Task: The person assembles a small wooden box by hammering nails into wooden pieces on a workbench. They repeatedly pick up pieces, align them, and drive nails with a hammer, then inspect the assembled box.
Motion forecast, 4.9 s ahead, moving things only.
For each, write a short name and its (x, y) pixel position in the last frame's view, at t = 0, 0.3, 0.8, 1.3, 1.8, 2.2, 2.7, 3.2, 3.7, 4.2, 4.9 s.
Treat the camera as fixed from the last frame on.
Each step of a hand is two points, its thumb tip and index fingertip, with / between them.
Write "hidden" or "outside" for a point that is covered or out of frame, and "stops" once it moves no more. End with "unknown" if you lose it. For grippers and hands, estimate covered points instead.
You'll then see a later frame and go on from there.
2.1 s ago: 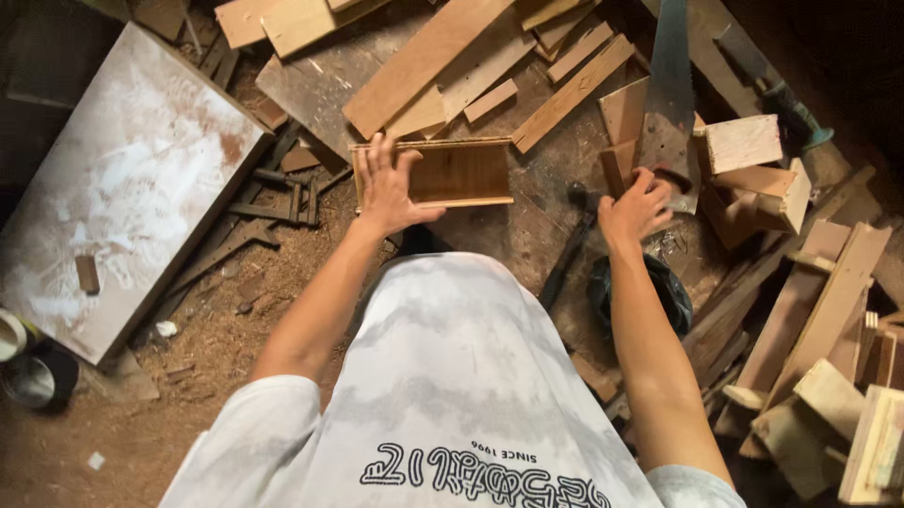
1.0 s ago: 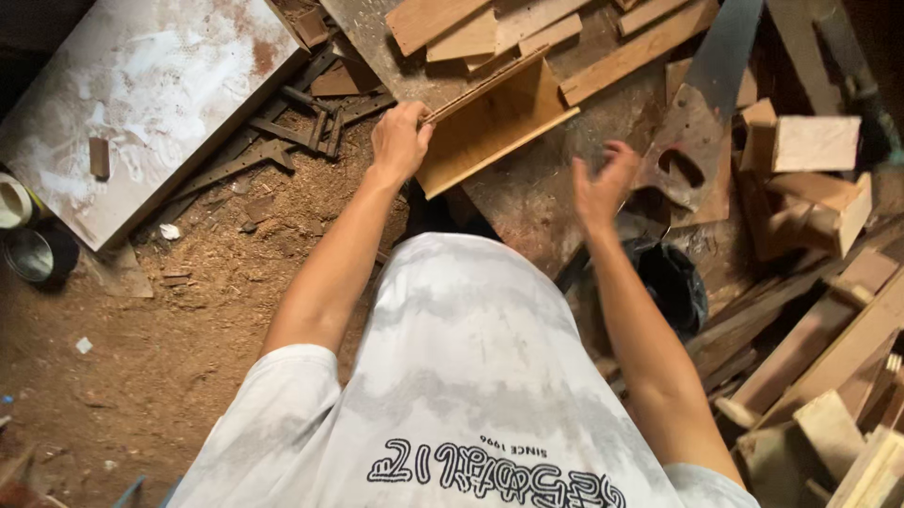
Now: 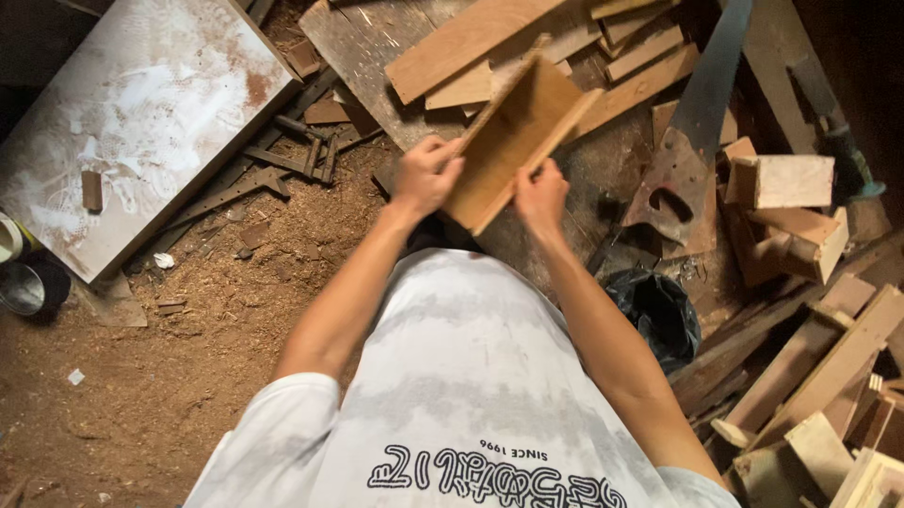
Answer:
open three-sided wooden box: (517, 144) (537, 125) (546, 136) (533, 152) (534, 147) (517, 155) (548, 151) (544, 160) (544, 157) (526, 151) (531, 161)
long flat wooden plank: (473, 34) (473, 34) (532, 25) (659, 77) (519, 71) (555, 105) (520, 106) (514, 97) (506, 103) (480, 90) (522, 91)
left hand: (462, 161)/(462, 141) (482, 150)/(475, 130) (440, 116)/(421, 62) (465, 136)/(464, 74) (435, 150)/(415, 102) (471, 182)/(448, 140) (459, 173)/(437, 135) (447, 171)/(425, 136) (445, 170)/(424, 137) (438, 158)/(413, 125) (450, 171)/(427, 137)
right hand: (523, 167)/(525, 170) (526, 180)/(550, 161) (536, 186)/(563, 172) (529, 178)/(578, 149) (526, 199)/(552, 173) (523, 196)/(525, 183) (618, 176)/(612, 168) (524, 208)/(545, 174) (526, 220)/(530, 204) (531, 207)/(536, 190) (537, 201)/(561, 183)

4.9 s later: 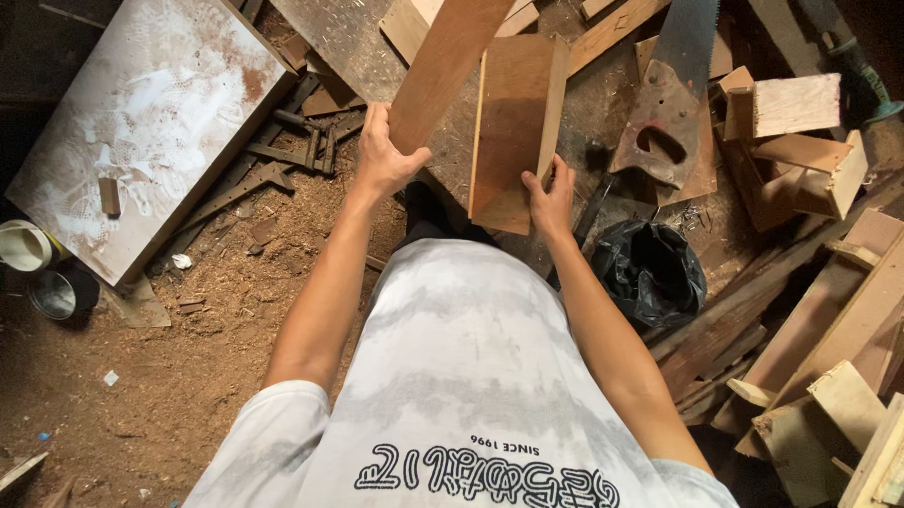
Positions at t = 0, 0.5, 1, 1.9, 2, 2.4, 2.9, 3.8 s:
open three-sided wooden box: (516, 131) (511, 131) (514, 115) (490, 124) (493, 120) (505, 106) stops
long flat wooden plank: (452, 51) (471, 54) (447, 55) (494, 92) (490, 93) (487, 97) stops
left hand: (426, 149)/(399, 115) (439, 149)/(416, 116) (437, 148)/(410, 116) (445, 146)/(448, 127) (447, 139)/(453, 124) (457, 143)/(456, 126) (463, 152)/(456, 127) (464, 158)/(457, 129)
right hand: (524, 173)/(549, 152) (516, 166)/(536, 156) (493, 158)/(504, 155) (497, 146)/(508, 124) (493, 150)/(504, 128) stops

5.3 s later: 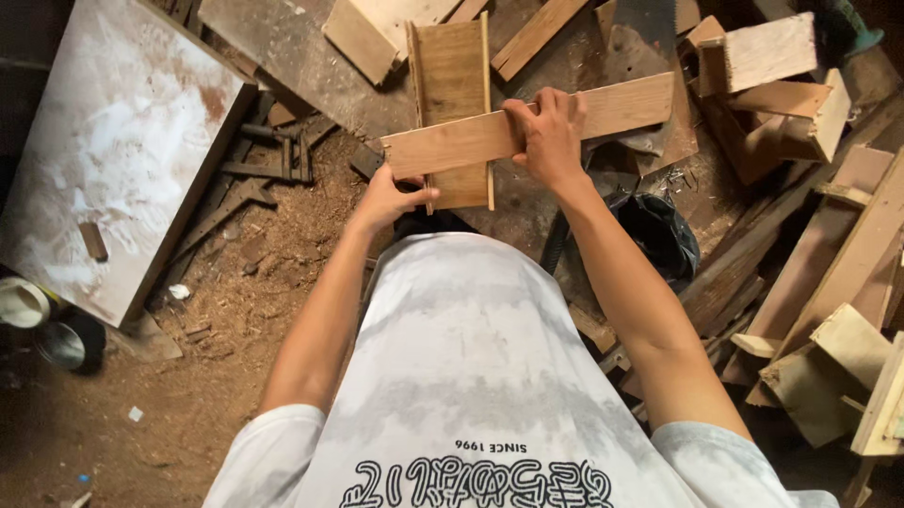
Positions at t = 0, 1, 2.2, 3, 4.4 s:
long flat wooden plank: (528, 127) (533, 177) (530, 182) (529, 178) (535, 184)
left hand: (432, 189)/(419, 177) (435, 121)/(435, 106) (432, 125)/(427, 117) (432, 120)/(431, 101) (429, 123)/(424, 115)
right hand: (513, 159)/(506, 103) (525, 204)/(535, 150) (488, 193)/(505, 144) (485, 187)/(504, 138) (491, 169)/(512, 142)

